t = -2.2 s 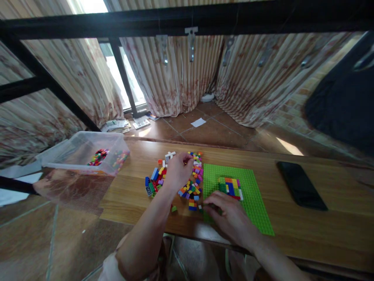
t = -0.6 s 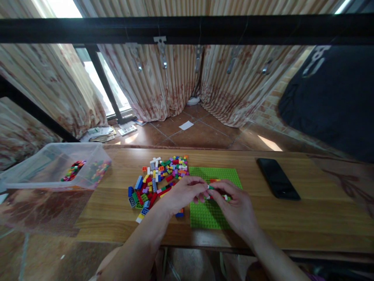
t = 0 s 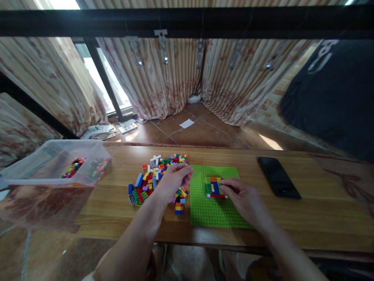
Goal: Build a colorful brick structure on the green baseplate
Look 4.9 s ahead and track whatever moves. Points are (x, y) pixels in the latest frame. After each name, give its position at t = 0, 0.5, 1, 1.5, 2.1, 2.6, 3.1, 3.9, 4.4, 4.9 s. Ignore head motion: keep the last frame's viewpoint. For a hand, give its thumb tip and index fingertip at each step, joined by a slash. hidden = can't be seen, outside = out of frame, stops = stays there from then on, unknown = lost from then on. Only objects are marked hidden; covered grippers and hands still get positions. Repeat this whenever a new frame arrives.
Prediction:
small green brick: (220, 184) (214, 191) hidden hidden hidden hidden hidden hidden hidden hidden
left hand: (196, 168)/(193, 175) (199, 172)/(196, 179) (200, 174)/(197, 182) (201, 175)/(199, 182) (199, 174)/(196, 180) (200, 174)/(197, 180) (201, 174)/(197, 181) (202, 177)/(201, 183) (190, 179)/(190, 186) (184, 183)/(183, 182)
right hand: (220, 186)/(216, 186) (217, 193)/(213, 197) (217, 191)/(216, 199) (218, 190)/(214, 197) (226, 177)/(226, 176) (216, 189)/(217, 177) (215, 189)/(217, 177) (231, 169)/(226, 168) (213, 182)/(209, 182) (213, 183)/(209, 183)

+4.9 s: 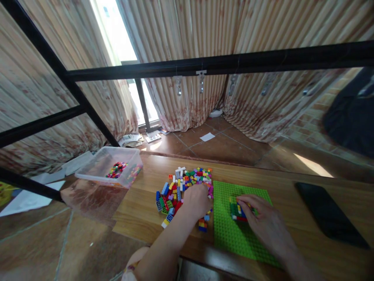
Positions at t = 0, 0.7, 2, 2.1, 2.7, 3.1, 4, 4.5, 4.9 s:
dark blue brick: hidden hidden (166, 190) (166, 190) (166, 192) (165, 189) (168, 180) (236, 193) (244, 193)
left hand: (208, 198)/(207, 196) (177, 175)/(180, 171) (163, 178)/(165, 175) (165, 182)/(165, 178) (166, 191)/(166, 187) (162, 187)/(166, 183) (172, 184)/(174, 182) (237, 198)/(236, 194) (223, 191)/(228, 185)
right hand: (241, 203)/(236, 202) (242, 202)/(238, 201) (242, 204)/(239, 203) (242, 204)/(238, 203) (242, 205)/(238, 203) (241, 205)/(238, 203) (242, 204)/(237, 203) (242, 198)/(234, 191) (248, 196)/(242, 190)

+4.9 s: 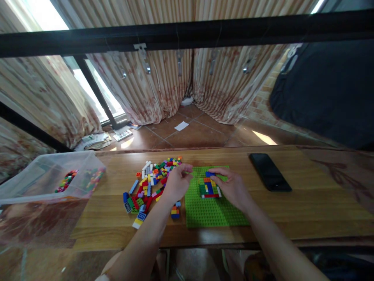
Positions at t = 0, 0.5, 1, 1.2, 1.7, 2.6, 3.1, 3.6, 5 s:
dark blue brick: (209, 174) (204, 179) (202, 179) (202, 179) (202, 179) (203, 180) stops
left hand: (191, 177)/(195, 170) (198, 180)/(202, 173) (197, 179)/(203, 173) (198, 178)/(203, 173) (198, 178)/(203, 173) (200, 179)/(204, 174) (201, 180)/(203, 174) (201, 180)/(203, 175) (199, 175)/(203, 172)
right hand: (211, 176)/(207, 172) (208, 181)/(201, 177) (206, 179)/(200, 178) (206, 179)/(200, 177) (206, 179)/(200, 177) (206, 179)/(200, 178) (205, 179)/(201, 178) (205, 180)/(201, 179) (211, 171)/(206, 171)

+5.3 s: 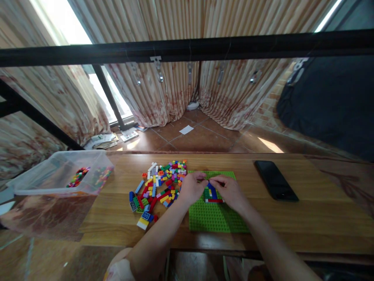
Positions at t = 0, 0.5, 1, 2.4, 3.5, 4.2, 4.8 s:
long light blue brick: (140, 186) (140, 186) (140, 186) hidden (209, 177) (208, 184) (208, 187)
left hand: (206, 182)/(207, 177) (206, 183)/(208, 176) (199, 178)/(202, 174) (139, 188)/(141, 182) (210, 181)/(208, 177) (203, 185)/(205, 181) (202, 186)/(205, 183)
right hand: (210, 180)/(207, 182) (210, 182)/(207, 184) (210, 183)/(208, 184) (219, 176)/(216, 178) (215, 179)/(210, 177) (213, 186)/(211, 187) (214, 188)/(212, 188)

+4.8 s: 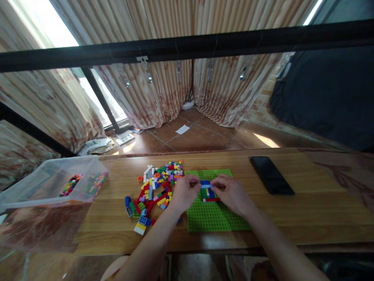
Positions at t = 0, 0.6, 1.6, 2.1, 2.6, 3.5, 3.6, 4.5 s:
left hand: (200, 187)/(202, 183) (203, 184)/(203, 183) (194, 177)/(196, 179) (137, 179)/(141, 178) (129, 194)/(130, 193) (138, 194)/(140, 193) (138, 197)/(141, 196) (147, 197)/(148, 197)
right hand: (212, 187)/(209, 187) (213, 184)/(211, 186) (227, 170)/(227, 174) (225, 172)/(224, 174) (222, 174)/(222, 175) stops

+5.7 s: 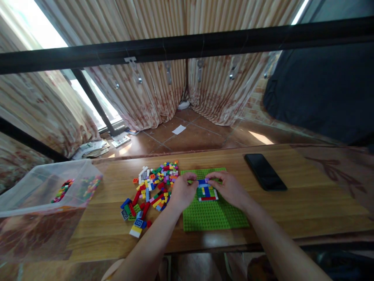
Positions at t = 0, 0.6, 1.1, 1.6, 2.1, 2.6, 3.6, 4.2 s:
small orange brick: hidden hidden hidden (174, 215) (174, 215) (174, 215) (176, 210) (190, 185)
left hand: (196, 182)/(199, 178) (198, 185)/(201, 181) (197, 185)/(200, 182) (193, 181)/(197, 179) (161, 164)/(162, 162) (160, 165)/(161, 164) (164, 166)/(165, 166) (191, 190)/(191, 186)
right hand: (209, 181)/(205, 179) (208, 180)/(205, 180) (207, 180)/(204, 181) (218, 166)/(214, 167) (205, 177)/(201, 176) (179, 214)/(174, 214) (174, 214)/(175, 208) (190, 190)/(188, 184)

